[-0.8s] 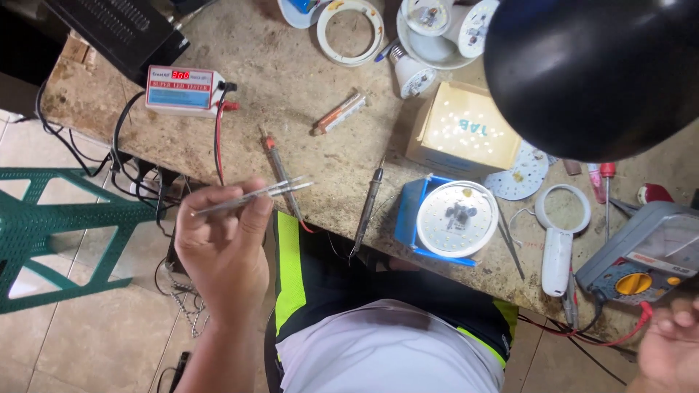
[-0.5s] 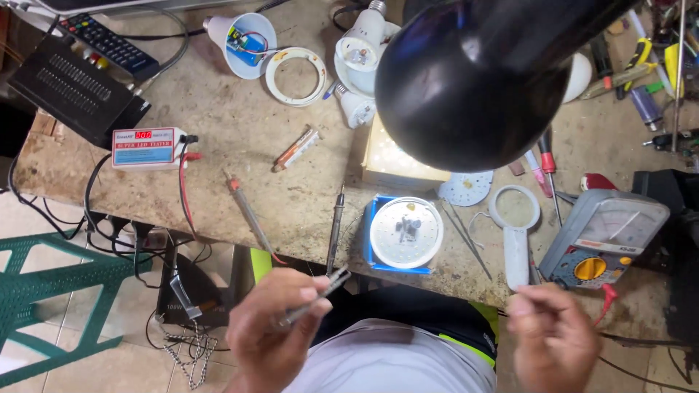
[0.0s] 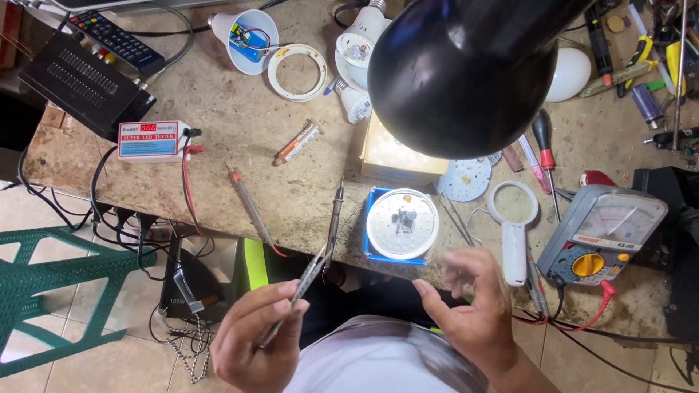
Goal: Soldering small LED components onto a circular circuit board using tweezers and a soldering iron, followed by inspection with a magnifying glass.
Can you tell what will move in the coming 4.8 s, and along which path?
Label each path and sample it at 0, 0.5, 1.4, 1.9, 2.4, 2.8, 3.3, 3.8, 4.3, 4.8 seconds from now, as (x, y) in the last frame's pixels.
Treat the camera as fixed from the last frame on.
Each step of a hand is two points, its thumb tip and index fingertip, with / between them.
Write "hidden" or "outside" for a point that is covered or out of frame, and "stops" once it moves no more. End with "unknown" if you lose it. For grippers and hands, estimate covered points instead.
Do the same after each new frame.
curved metal tweezers: (297, 295) (271, 278) (301, 207) (316, 184) stops
soldering iron: hidden outside outside outside (636, 260) (580, 274) (526, 255) stops
left hand: (307, 306)/(287, 309) (277, 283)/(262, 284) (302, 220)/(294, 226) (315, 193)/(315, 202) (427, 260)/(380, 209) (427, 248)/(376, 199) stops
right hand: (420, 287)/(445, 259) (383, 271)/(426, 194) (529, 271)/(565, 248) outside outside (623, 299)/(630, 284) (551, 268)/(544, 257) (553, 270)/(549, 258) stops

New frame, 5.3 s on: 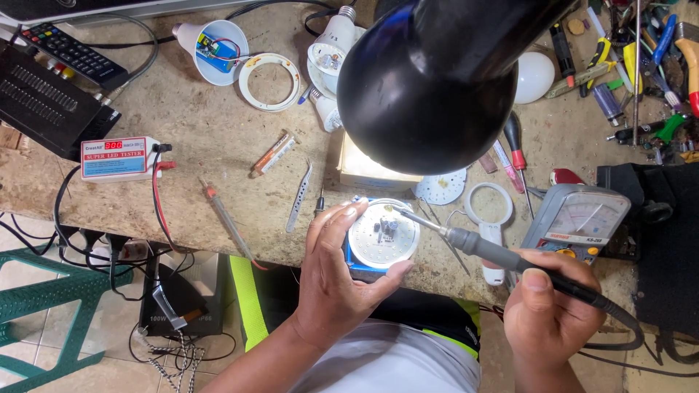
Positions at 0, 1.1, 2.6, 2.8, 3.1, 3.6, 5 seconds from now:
blue box holding an open LED bulb: (382, 236) (398, 250) (373, 243) (341, 262) (170, 119) (194, 83) (189, 75)
soldering iron: (509, 258) outside hidden hidden hidden hidden hidden
red-tipped test probe: (225, 219) (225, 219) (225, 219) (225, 219) (225, 219) (225, 219) (232, 232)
black test probe: (320, 203) (320, 203) (320, 203) (320, 203) (320, 203) (320, 203) (538, 198)
left hand: (409, 258)/(355, 214) (380, 288)/(316, 240) (398, 272)/(328, 242) (369, 284)/(292, 266) (233, 142)/(123, 141) (244, 116)/(155, 102) (224, 239)/(228, 216)
right hand: (537, 275)/(534, 259) outside (609, 286)/(645, 289) (605, 284)/(644, 286) (595, 296)/(641, 301) (369, 273)/(362, 253) (534, 189)/(535, 178)

